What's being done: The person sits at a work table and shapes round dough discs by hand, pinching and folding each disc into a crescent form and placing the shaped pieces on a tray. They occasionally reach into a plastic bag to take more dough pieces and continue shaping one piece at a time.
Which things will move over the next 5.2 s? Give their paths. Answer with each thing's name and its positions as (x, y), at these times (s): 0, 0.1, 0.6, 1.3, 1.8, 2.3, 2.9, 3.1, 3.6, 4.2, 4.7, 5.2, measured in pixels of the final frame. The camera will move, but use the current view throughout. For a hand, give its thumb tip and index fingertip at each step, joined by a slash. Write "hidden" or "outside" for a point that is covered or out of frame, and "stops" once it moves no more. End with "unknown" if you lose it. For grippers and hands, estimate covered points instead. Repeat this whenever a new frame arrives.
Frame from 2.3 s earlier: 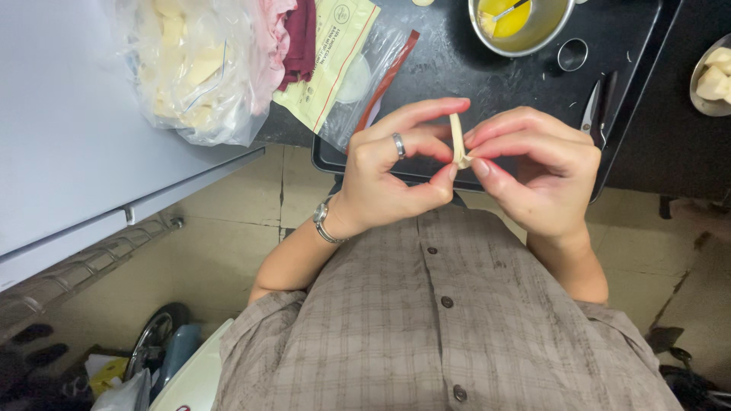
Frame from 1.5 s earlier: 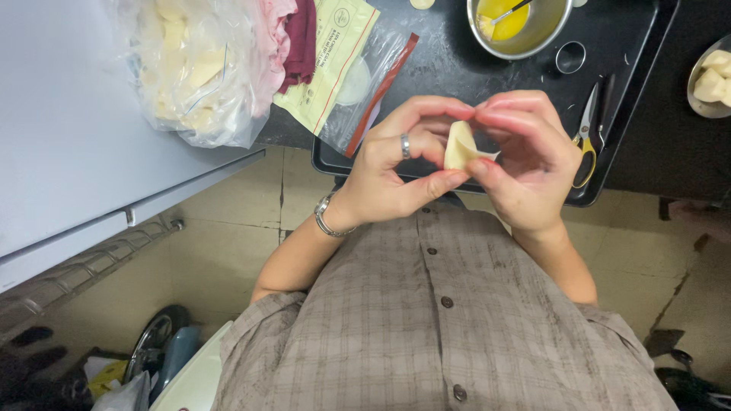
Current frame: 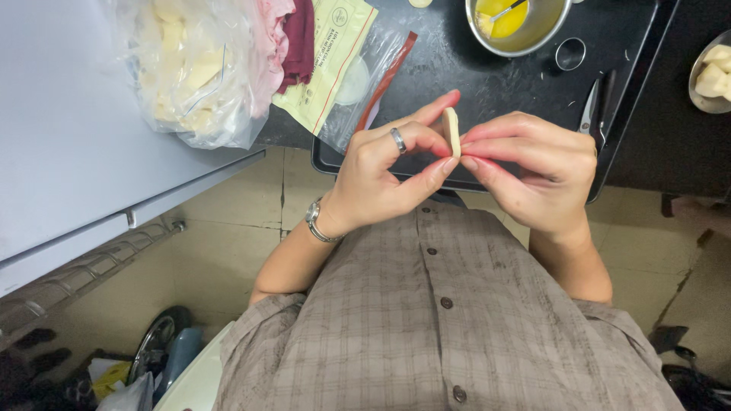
stack of round dough discs: (452, 131) (453, 132) (453, 133) (451, 132) (450, 135) (448, 135) (446, 136) (449, 137) (452, 143) (414, 116) (445, 128) (444, 134)
left hand: (450, 165)/(442, 150) (449, 166)/(441, 152) (450, 165)/(445, 153) (446, 163)/(444, 154) (447, 167)/(443, 155) (445, 165)/(439, 156) (445, 168)/(433, 156) (447, 165)/(436, 154) (440, 168)/(435, 163) (405, 121)/(404, 123) (443, 160)/(439, 142) (445, 162)/(437, 151)
right hand: (466, 155)/(471, 143) (466, 157)/(471, 143) (465, 157)/(469, 145) (465, 160)/(468, 143) (467, 160)/(467, 145) (464, 160)/(464, 145) (464, 161)/(464, 149) (465, 160)/(466, 148) (471, 137)/(481, 131) (455, 145)/(458, 130) (458, 154)/(461, 142) (460, 158)/(459, 146)

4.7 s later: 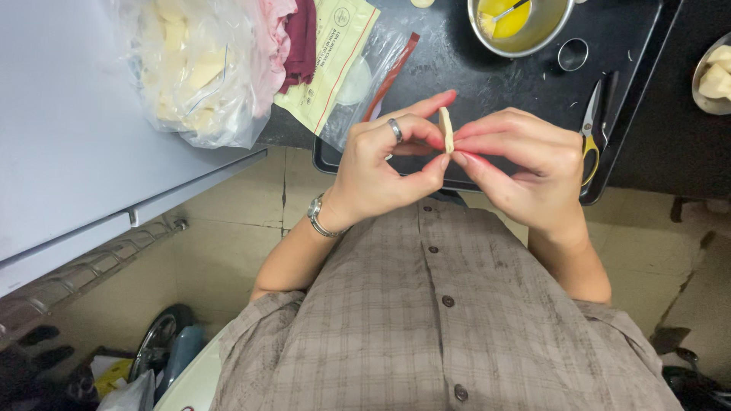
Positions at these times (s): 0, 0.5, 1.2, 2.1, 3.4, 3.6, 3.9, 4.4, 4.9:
stack of round dough discs: (445, 129) (445, 134) (439, 145) (449, 120) (446, 126) (446, 127) (450, 131) (429, 134) (441, 108)
thin translucent round sheet: hidden hidden hidden hidden hidden hidden hidden (462, 136) (461, 115)
left hand: (444, 160)/(440, 143) (446, 162)/(437, 151) (430, 162)/(422, 156) (442, 151)/(439, 142) (443, 154)/(441, 145) (448, 160)/(440, 151) (447, 162)/(437, 157) (418, 141)/(404, 137) (438, 120)/(436, 88)
right hand: (459, 155)/(462, 143) (460, 158)/(460, 146) (469, 149)/(477, 140) (458, 147)/(462, 133) (461, 153)/(461, 136) (457, 159)/(458, 143) (460, 157)/(461, 147) (476, 129)/(484, 131) (468, 122)/(476, 122)

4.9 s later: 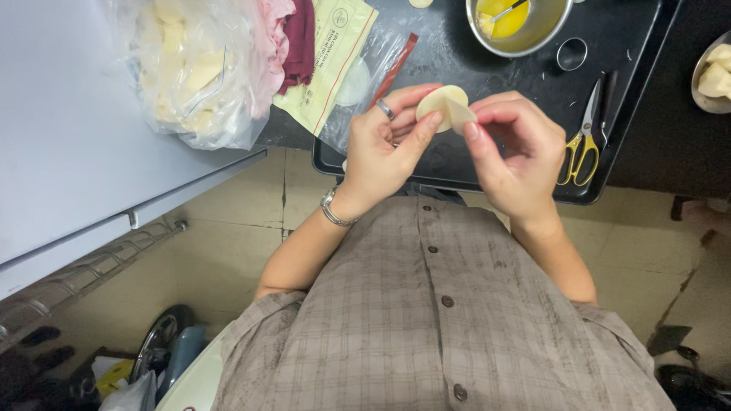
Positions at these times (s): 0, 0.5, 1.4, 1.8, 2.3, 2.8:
stack of round dough discs: (440, 108) (423, 110) (457, 125) (448, 120) (464, 127) (462, 127)
thin translucent round sheet: (460, 115) (442, 152) hidden hidden hidden hidden
left hand: (437, 121)/(434, 89) (420, 105)/(424, 98) (445, 134)/(440, 131) (439, 130)/(441, 125) (449, 157)/(454, 139) (448, 162)/(452, 146)
right hand: (467, 123)/(475, 122) (464, 147)/(470, 126) (485, 102)/(481, 98) (453, 148)/(468, 135) (464, 154)/(471, 140) (466, 154)/(471, 140)

